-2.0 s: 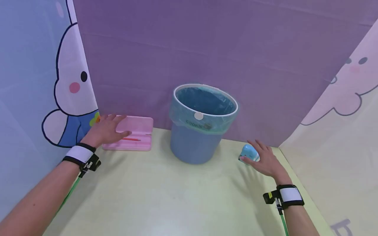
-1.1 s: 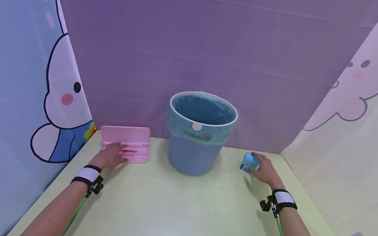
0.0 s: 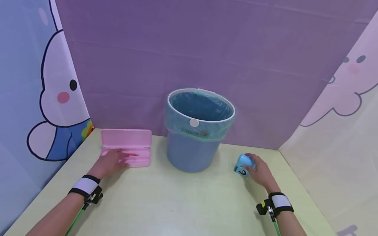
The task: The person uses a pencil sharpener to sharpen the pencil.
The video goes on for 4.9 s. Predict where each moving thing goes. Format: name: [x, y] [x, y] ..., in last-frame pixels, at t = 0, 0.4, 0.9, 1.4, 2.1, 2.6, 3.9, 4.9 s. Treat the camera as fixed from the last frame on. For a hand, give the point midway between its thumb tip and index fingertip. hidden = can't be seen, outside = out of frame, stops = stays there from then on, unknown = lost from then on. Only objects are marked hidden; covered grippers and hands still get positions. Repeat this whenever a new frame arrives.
pink pencil case: [126, 148] [129, 152] [129, 157] [130, 161] stops
blue crank pencil sharpener: [244, 166] [241, 170] [238, 175] [231, 180] [201, 192] [194, 196] stops
red pencil: [128, 155] [130, 159] [130, 164] [131, 167] [132, 167] [132, 166] [138, 158] [163, 194]
left hand: [131, 158] [133, 162] [134, 168] [135, 171] [137, 172] [132, 162] [134, 156] [159, 190]
right hand: [240, 158] [237, 162] [234, 166] [227, 171] [198, 184] [191, 189] stops

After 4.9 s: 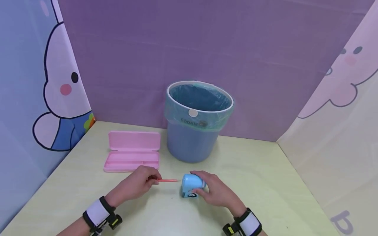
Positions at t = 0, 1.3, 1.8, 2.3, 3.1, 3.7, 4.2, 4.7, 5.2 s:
red pencil: [164, 180] [172, 180] [177, 180] [177, 179] [161, 178] stops
left hand: [160, 179] [170, 178] [176, 179] [174, 178] [175, 174] [191, 187] stops
right hand: [189, 178] [188, 179] [188, 179] [188, 179] [193, 168] [200, 190] [200, 192] [200, 194] [201, 195]

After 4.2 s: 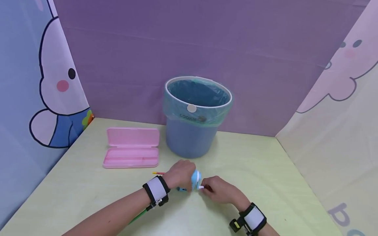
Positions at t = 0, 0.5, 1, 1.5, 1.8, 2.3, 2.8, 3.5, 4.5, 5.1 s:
right hand: [200, 187] [200, 189] [201, 191] [202, 188] [202, 186] [202, 183] [202, 178] [202, 172] [202, 167] [201, 165]

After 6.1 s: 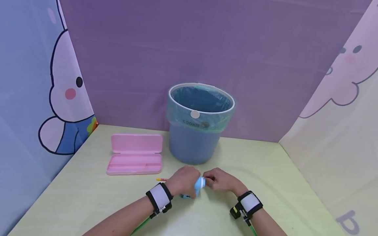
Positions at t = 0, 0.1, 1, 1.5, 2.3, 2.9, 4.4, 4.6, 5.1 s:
right hand: [202, 179] [202, 179] [203, 186] [203, 191] [204, 195] [205, 197] [207, 194] [207, 192] [207, 188]

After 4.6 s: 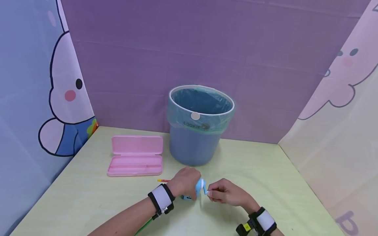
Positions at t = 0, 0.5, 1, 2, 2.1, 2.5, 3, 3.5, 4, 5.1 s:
right hand: [208, 193] [208, 190] [208, 186] [207, 175] [207, 175] [206, 173] [205, 172] [204, 173] [203, 174] [204, 182]

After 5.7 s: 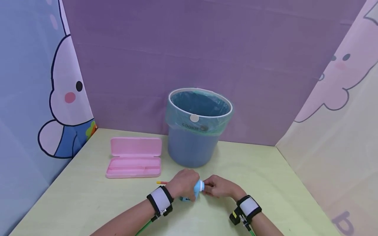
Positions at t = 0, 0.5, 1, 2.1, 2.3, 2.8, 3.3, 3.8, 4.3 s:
right hand: [201, 187] [202, 190] [203, 194] [203, 200] [203, 200] [205, 198] [206, 194] [206, 190] [207, 183]

